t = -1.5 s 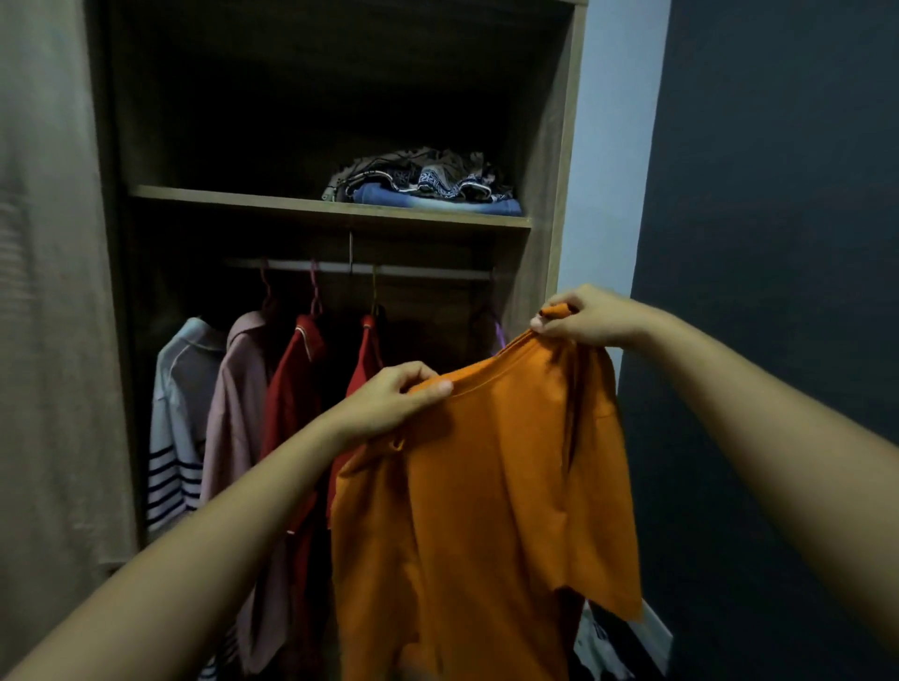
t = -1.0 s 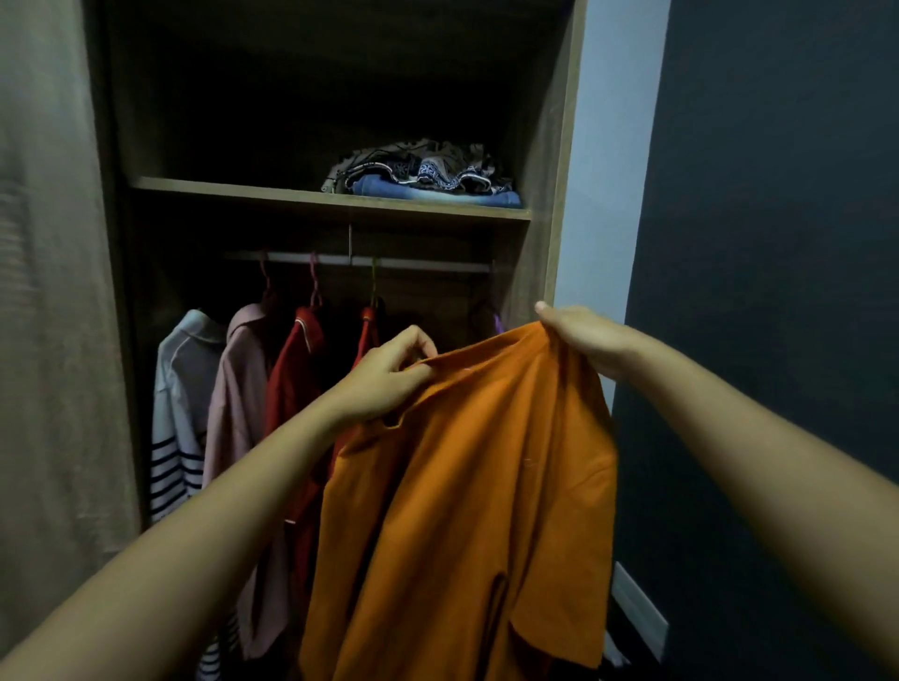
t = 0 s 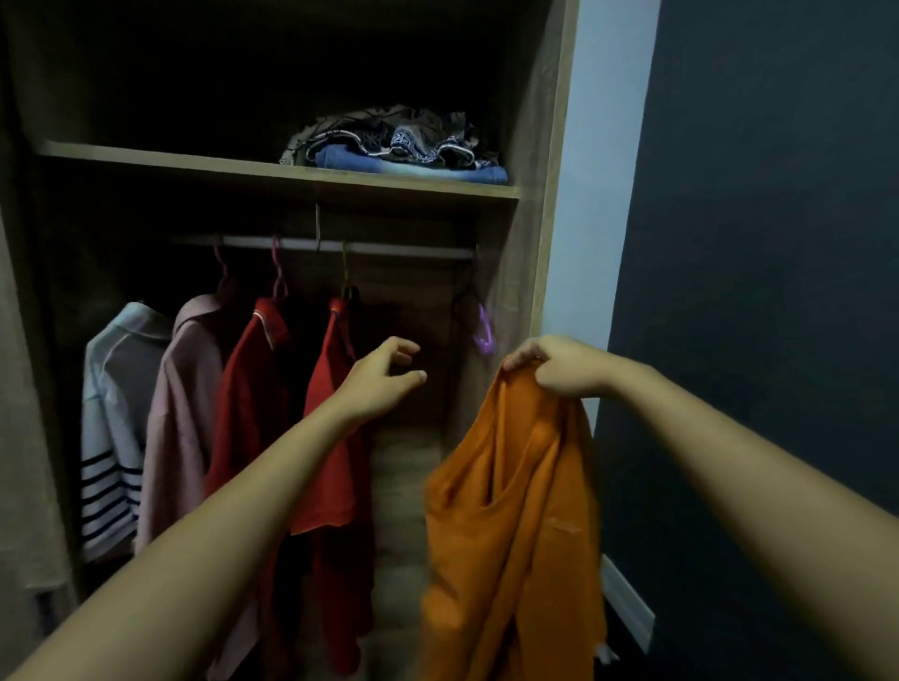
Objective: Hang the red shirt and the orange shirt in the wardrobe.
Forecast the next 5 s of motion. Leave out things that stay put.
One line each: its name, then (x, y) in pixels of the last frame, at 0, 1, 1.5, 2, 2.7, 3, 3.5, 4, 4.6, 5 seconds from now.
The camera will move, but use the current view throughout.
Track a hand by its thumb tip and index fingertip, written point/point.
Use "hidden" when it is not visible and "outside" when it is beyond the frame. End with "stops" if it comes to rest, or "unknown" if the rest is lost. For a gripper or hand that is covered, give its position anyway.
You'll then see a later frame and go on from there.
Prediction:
orange T-shirt: (517, 541) (475, 438) (462, 503) (446, 506) (447, 571) (491, 551) (508, 575) (429, 599) (327, 566) (360, 480)
purple plastic hanger: (483, 329) (466, 305) (361, 326) (294, 389) (320, 434) (345, 385) (421, 425) (413, 436) (369, 409) (380, 313)
left hand: (423, 372)/(418, 350) (487, 301)/(481, 293) (362, 351)/(364, 353) (237, 436)/(243, 416) (300, 453)/(310, 431) (421, 556)/(410, 535) (348, 553)/(334, 561) (322, 474)/(318, 420) (275, 408)/(269, 415) (382, 355)/(359, 366)
right hand: (542, 374)/(500, 366) (520, 350)/(482, 329) (492, 388)/(469, 359) (497, 362)/(478, 324) (417, 376)/(454, 380) (442, 336)/(476, 340) (514, 396)/(532, 385) (501, 426)/(513, 433) (452, 435)/(456, 423) (409, 329)/(392, 339)

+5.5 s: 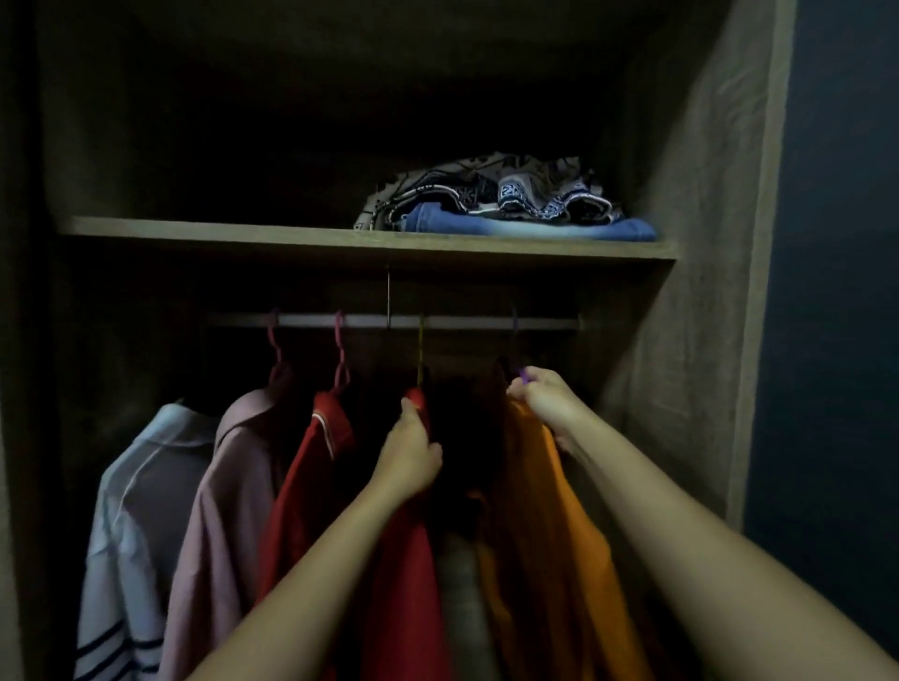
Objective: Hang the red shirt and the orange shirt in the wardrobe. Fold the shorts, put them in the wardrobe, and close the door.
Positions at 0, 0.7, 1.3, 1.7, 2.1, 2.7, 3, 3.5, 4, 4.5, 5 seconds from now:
orange T-shirt: (555, 562) (572, 589) stops
black and white patterned shorts: (489, 192) (489, 192) (484, 184) (488, 105) (653, 52) outside outside outside outside outside outside
left hand: (433, 445)/(400, 394) (445, 314)/(446, 301) (447, 192)/(408, 189) (395, 64)/(398, 42) outside (610, 390)/(653, 290) (720, 452)/(612, 334) (535, 475)/(474, 380) outside outside outside
right hand: (510, 388)/(504, 377) (495, 308)/(495, 312) (508, 203)/(510, 194) (596, 24)/(601, 3) outside (851, 189)/(850, 117) outside/(766, 372) outside outside outside/(744, 678) outside

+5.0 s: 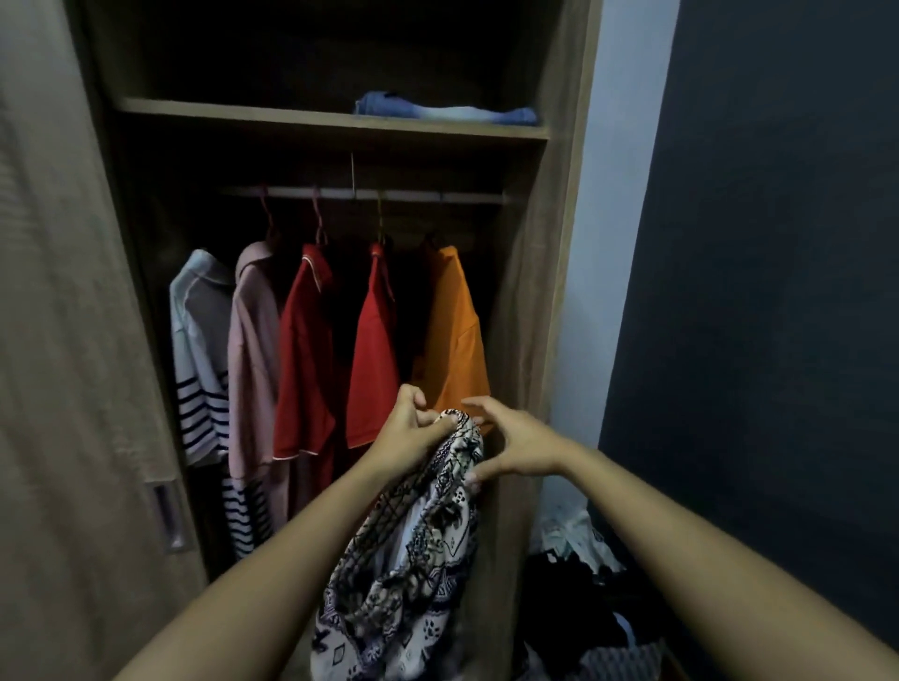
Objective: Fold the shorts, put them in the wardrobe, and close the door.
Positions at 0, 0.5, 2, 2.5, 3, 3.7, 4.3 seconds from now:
black and white patterned shorts: (405, 555) (460, 511) (427, 508) (437, 472) (434, 519) (439, 522) (473, 487)
left hand: (446, 421)/(423, 408) (401, 524)/(391, 510) (346, 380)/(348, 362) (343, 351)/(353, 355) (434, 371)/(450, 370) (417, 375)/(415, 362) (439, 452)/(420, 437)
right hand: (459, 478)/(456, 407) (451, 377)/(444, 370) (544, 386)/(513, 377) (533, 361)/(543, 354) (454, 353)/(437, 372) (437, 381)/(447, 379) (434, 401)/(447, 361)

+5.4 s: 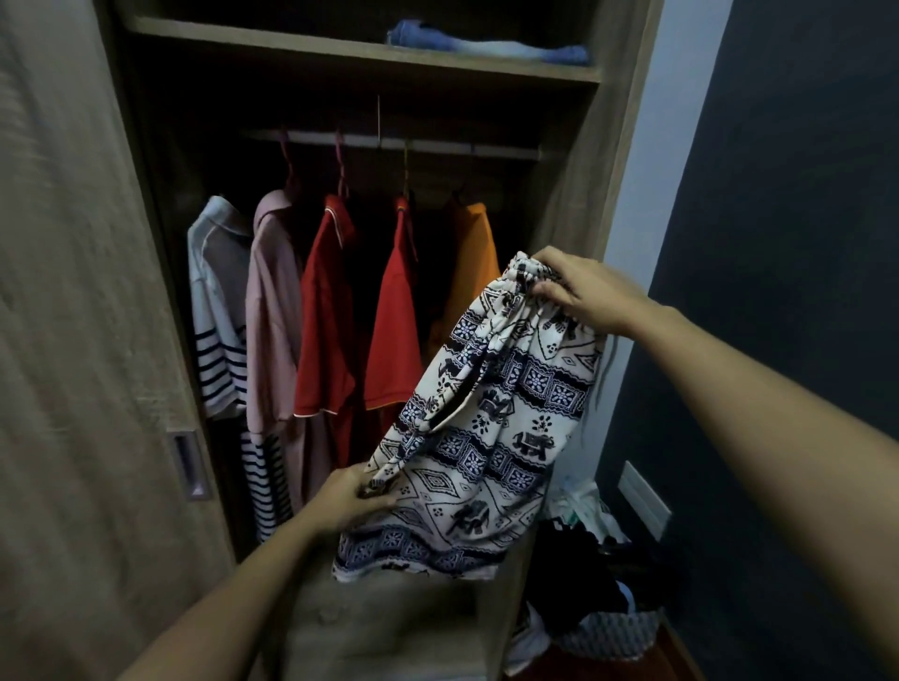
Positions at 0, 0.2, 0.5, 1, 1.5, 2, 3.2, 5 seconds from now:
black and white patterned shorts: (478, 428) (483, 418) (463, 412) (439, 405) (423, 443) (413, 461) (458, 331) (475, 373)
left hand: (394, 506)/(385, 498) (355, 516)/(344, 523) (312, 471)/(311, 454) (260, 386)/(295, 383) (397, 357)/(396, 357) (442, 323)/(446, 341) (364, 293)/(360, 239) (398, 364)/(389, 261)
right hand: (531, 284)/(532, 268) (549, 277)/(552, 264) (570, 282)/(574, 275) (603, 306)/(595, 321) (481, 345)/(497, 363) (465, 324)/(444, 361) (509, 306)/(530, 253) (533, 370)/(517, 327)

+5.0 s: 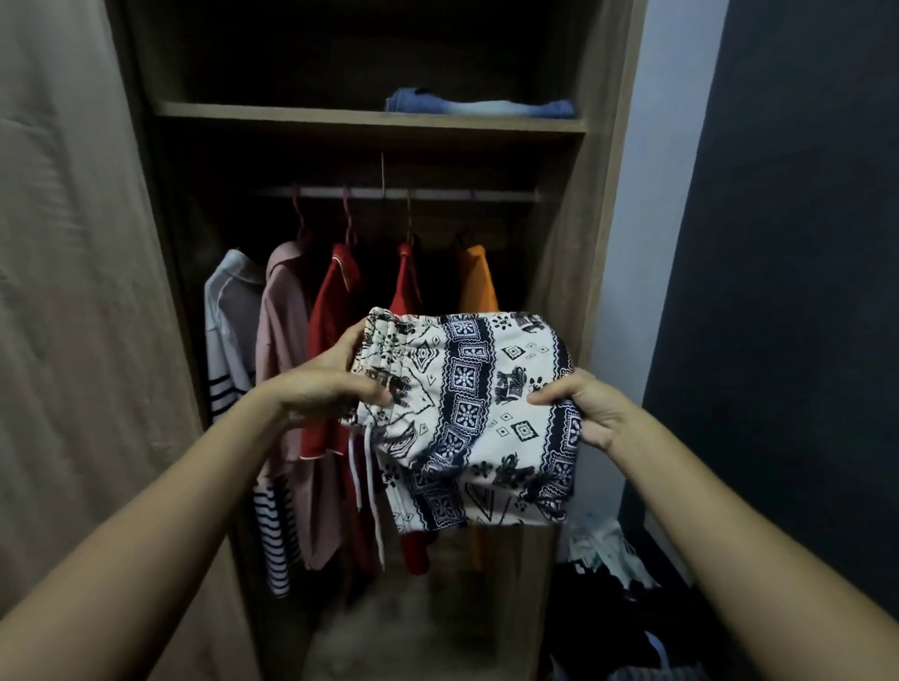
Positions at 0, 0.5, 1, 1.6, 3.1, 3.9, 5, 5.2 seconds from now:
black and white patterned shorts: (471, 414) (435, 349) (462, 368) (455, 341) (442, 116) (468, 73) (474, 64) (474, 64)
left hand: (393, 408)/(386, 308) (365, 329)/(357, 285) (383, 329)/(395, 273) (372, 356)/(374, 339) (370, 75)/(359, 95) (422, 43)/(404, 47) (384, 53)/(383, 3) (341, 188)/(333, 148)
right hand: (527, 410)/(513, 367) (550, 337)/(536, 298) (542, 358)/(515, 374) (535, 303)/(551, 276) (533, 83)/(536, 82) (538, 49)/(543, 36) (428, 116)/(427, 71) (362, 289)/(356, 262)

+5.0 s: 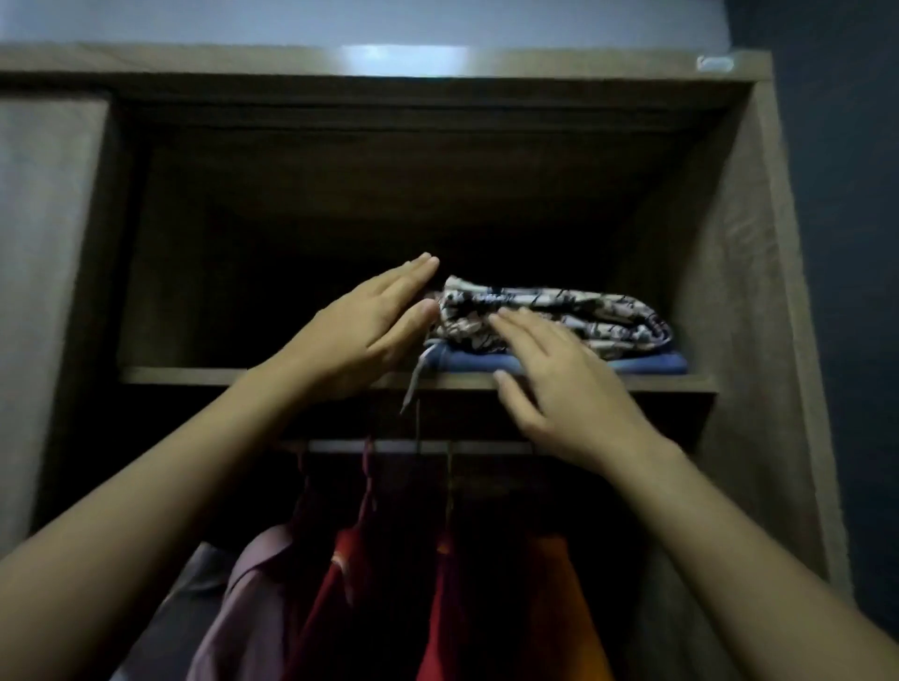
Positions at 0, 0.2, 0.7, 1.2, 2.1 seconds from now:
wooden sliding wardrobe door: (39, 295) (39, 295) (39, 295) outside outside
left hand: (427, 318)/(428, 261) (336, 523)/(339, 439) outside outside outside
right hand: (488, 389)/(484, 330) outside/(355, 623) outside outside outside

